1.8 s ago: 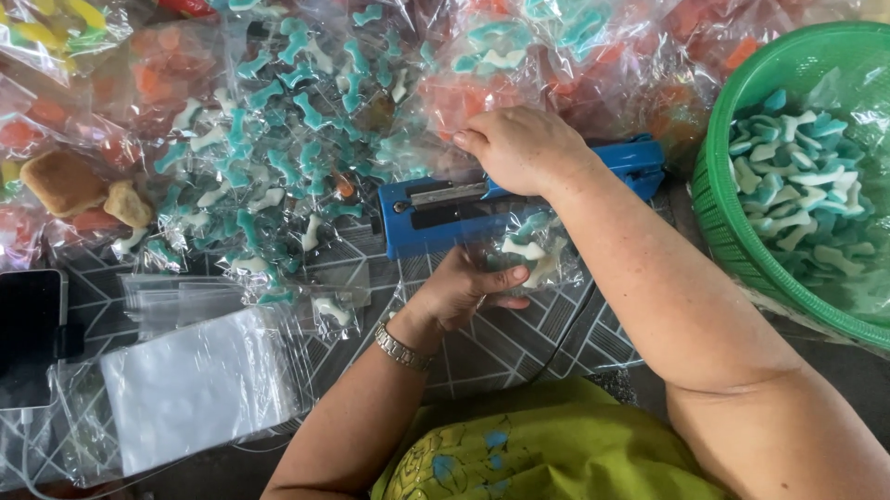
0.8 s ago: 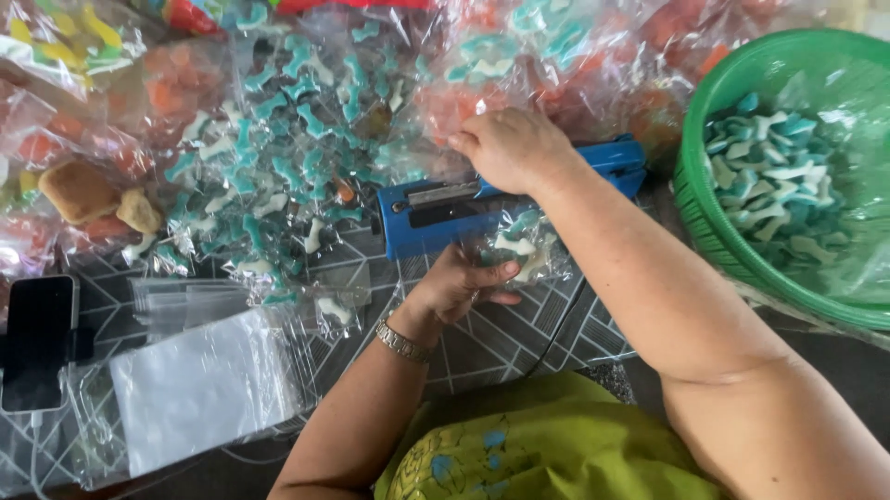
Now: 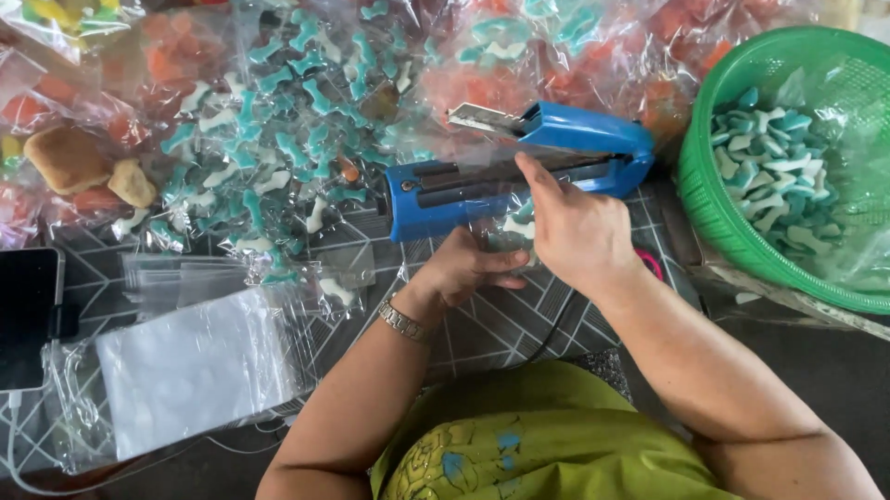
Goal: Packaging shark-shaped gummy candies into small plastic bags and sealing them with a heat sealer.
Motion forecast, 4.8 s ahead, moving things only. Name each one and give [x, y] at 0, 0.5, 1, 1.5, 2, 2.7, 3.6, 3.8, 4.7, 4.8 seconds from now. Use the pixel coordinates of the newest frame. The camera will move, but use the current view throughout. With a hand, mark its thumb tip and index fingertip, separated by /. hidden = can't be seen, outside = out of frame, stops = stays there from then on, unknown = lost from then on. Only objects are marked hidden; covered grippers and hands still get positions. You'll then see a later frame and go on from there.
clear bag of shark gummies: [512, 225] [537, 210] [527, 219] [565, 261] [553, 268] [542, 300] [545, 297] [521, 290] hidden hidden
left hand: [516, 263]/[509, 251] [518, 264]/[512, 249] [538, 235]/[519, 228] [564, 317]/[547, 277] [559, 299]/[532, 237] [560, 311]/[552, 287] [554, 303]/[553, 286] [512, 284]/[522, 284] [317, 283]/[337, 270] [297, 283]/[314, 274]
right hand: [543, 202]/[521, 165] [480, 230]/[462, 176] [585, 211]/[568, 153] [604, 242]/[575, 232] [541, 313]/[546, 272] [551, 312]/[543, 306] [549, 304]/[541, 306] [533, 309]/[526, 281] [615, 148]/[599, 129] [578, 246]/[563, 226]

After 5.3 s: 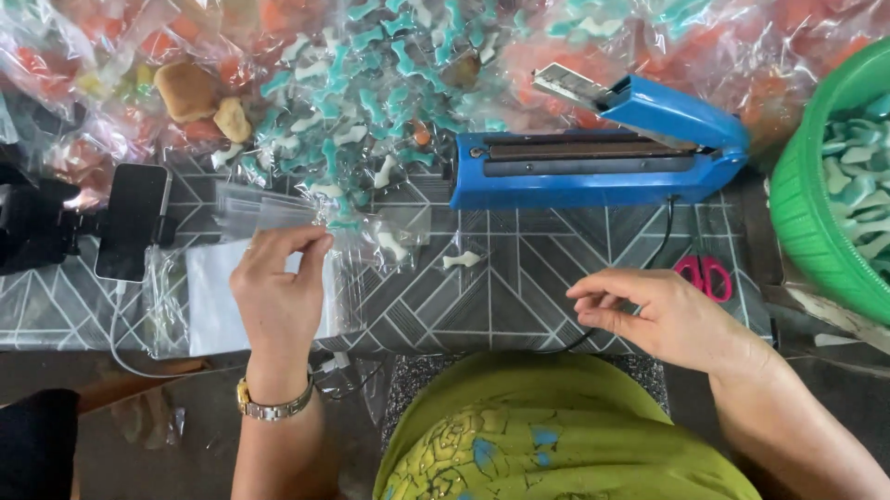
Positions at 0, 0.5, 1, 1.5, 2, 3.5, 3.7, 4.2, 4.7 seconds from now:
small clear plastic bag: hidden hidden [275, 288] [279, 291] [382, 289] [737, 295] [738, 294] [730, 295] [730, 293]
handful of wrapped shark gummies: hidden hidden hidden hidden hidden [441, 193] [570, 245] [585, 249] [585, 249]
left hand: [330, 237]/[327, 234] [340, 277]/[317, 258] [295, 286]/[310, 278] [325, 305]/[315, 288] [440, 306]/[449, 319] [409, 175]/[444, 146] [568, 267]/[598, 255] [396, 129]/[318, 79] [349, 134]/[324, 100]
right hand: [583, 323]/[567, 298] [575, 338]/[560, 310] [565, 338]/[550, 314] [556, 341]/[543, 317] [524, 345]/[514, 264] [725, 266]/[723, 297] [729, 268]/[720, 285] [726, 268]/[712, 297] [727, 266]/[716, 299]

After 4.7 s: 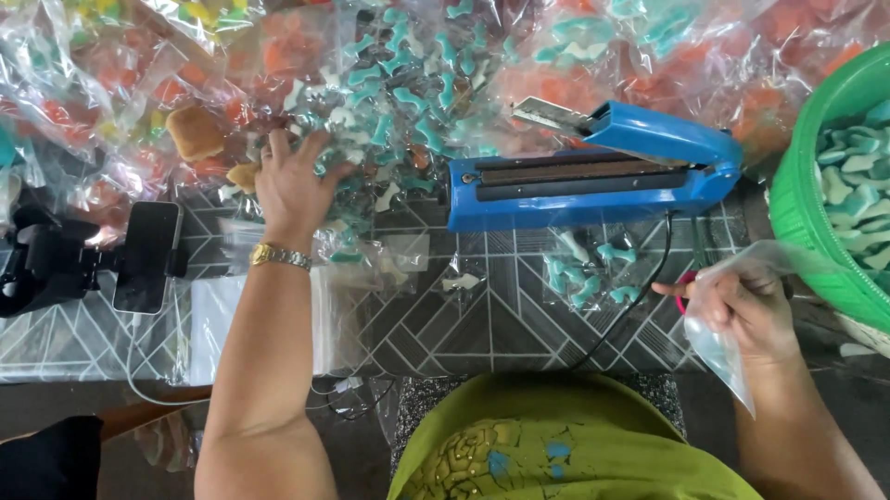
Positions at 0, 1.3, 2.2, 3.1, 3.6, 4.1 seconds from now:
square bread roll: [195, 132] [195, 132] [195, 132] [187, 124] [214, 148] [224, 184]
bitten piece of bread: [243, 176] [257, 177] [131, 142] [175, 96] [185, 142] [178, 188]
left hand: [350, 163]/[325, 133] [282, 178]/[224, 143] [143, 146]/[128, 143] [215, 154]/[226, 153] [269, 167]/[259, 147] [279, 161]/[292, 140]
right hand: [730, 284]/[721, 318] [722, 279]/[718, 318] [725, 276]/[719, 307] [728, 277]/[715, 293] [725, 278]/[717, 312] [726, 275]/[719, 310]

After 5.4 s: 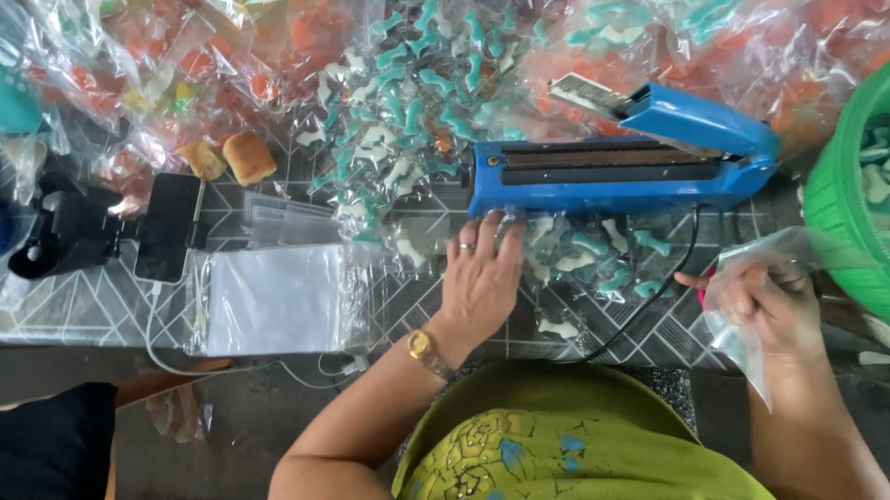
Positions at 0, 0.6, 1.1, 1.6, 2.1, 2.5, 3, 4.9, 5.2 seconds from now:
small clear plastic bag: [751, 301] [745, 296] [747, 296] [747, 294] [746, 299] [736, 273] [635, 283] [636, 329] [586, 324]
square bread roll: [249, 157] [249, 157] [249, 157] [249, 157] [249, 157] [249, 157] [249, 157] [248, 137] [224, 130]
handful of wrapped shark gummies: [487, 243] [476, 280] stops
handful of wrapped shark gummies: [373, 160] [366, 167] [403, 160] [432, 201] stops
left hand: [510, 252]/[516, 218] [380, 198]/[344, 134] [403, 166]/[384, 138] [412, 216]/[427, 177] [418, 281]/[418, 239] [471, 245]/[472, 231] [614, 266]/[614, 264] [270, 163]/[229, 123] [193, 131]/[186, 130]
right hand: [754, 273]/[744, 310] [750, 268]/[738, 302] [746, 271]/[748, 308] [753, 270]/[747, 303] [751, 275]/[736, 298] [730, 273]/[719, 268] [647, 306]/[670, 247] [687, 306]/[675, 294] [657, 303]/[648, 291]

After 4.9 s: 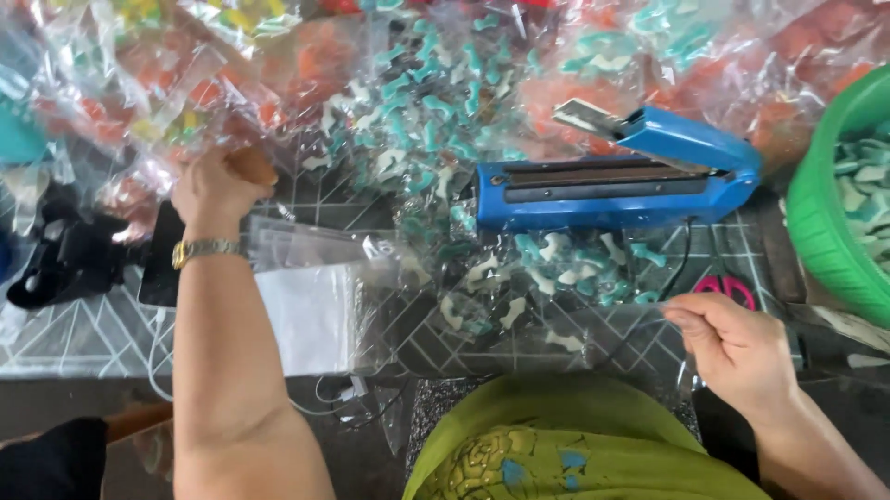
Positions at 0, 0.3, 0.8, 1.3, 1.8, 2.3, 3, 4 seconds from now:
small clear plastic bag: [633, 340] [586, 338] [614, 352] [612, 362] [597, 352] [611, 330] [671, 306] [557, 359]
square bread roll: [250, 167] [226, 160] [158, 98] [206, 62] [250, 29] [256, 47] stops
left hand: [271, 191]/[231, 154] [195, 162]/[189, 162] [123, 87]/[115, 101] [227, 63]/[213, 44] [269, 70]/[209, 10] [313, 107]/[320, 120] [459, 478]/[477, 435] [540, 347]/[542, 335]
right hand: [680, 317]/[668, 305] [652, 315]/[642, 303] [673, 314]/[662, 305] [661, 324]/[654, 312] [648, 319]/[643, 310] [666, 293]/[654, 290] [747, 265]/[728, 274] [565, 356]/[594, 285]

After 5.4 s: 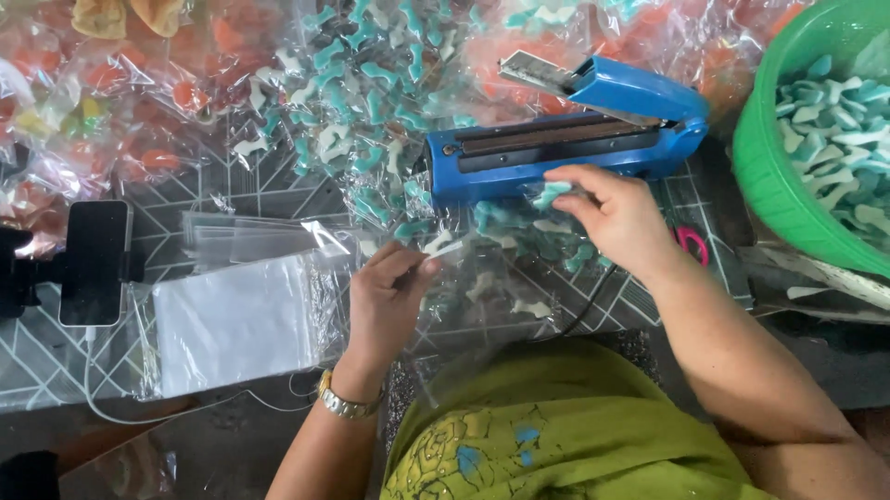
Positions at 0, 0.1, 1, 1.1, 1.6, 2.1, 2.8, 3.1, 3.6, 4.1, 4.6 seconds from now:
small clear plastic bag: [476, 312] [482, 303] [493, 303] [494, 311] [494, 300] [490, 289] [497, 311] [503, 296] [513, 293] [523, 289] [488, 236]
wrapped blue and white shark gummies: [552, 194] [557, 193] [537, 189] [536, 193] [525, 208] [526, 224] [534, 244] [512, 248] [499, 241] [516, 278] [478, 259]
left hand: [435, 262]/[436, 265] [440, 249]/[447, 252] [458, 258]/[452, 284] [456, 257]/[464, 278] [462, 256]/[465, 224] [446, 242]/[459, 222] [456, 249]/[465, 279] [485, 274]/[483, 226] [509, 266]/[497, 210] [543, 325]/[533, 267] [485, 287]/[473, 241]
right hand: [551, 204]/[548, 179] [562, 202]/[559, 170] [550, 194]/[552, 147] [548, 199]/[549, 153] [541, 219]/[541, 163] [542, 228]/[537, 203] [557, 244]/[543, 221] [531, 251]/[530, 212] [486, 223]/[499, 209] [514, 243]/[505, 254] [558, 270]/[541, 224]

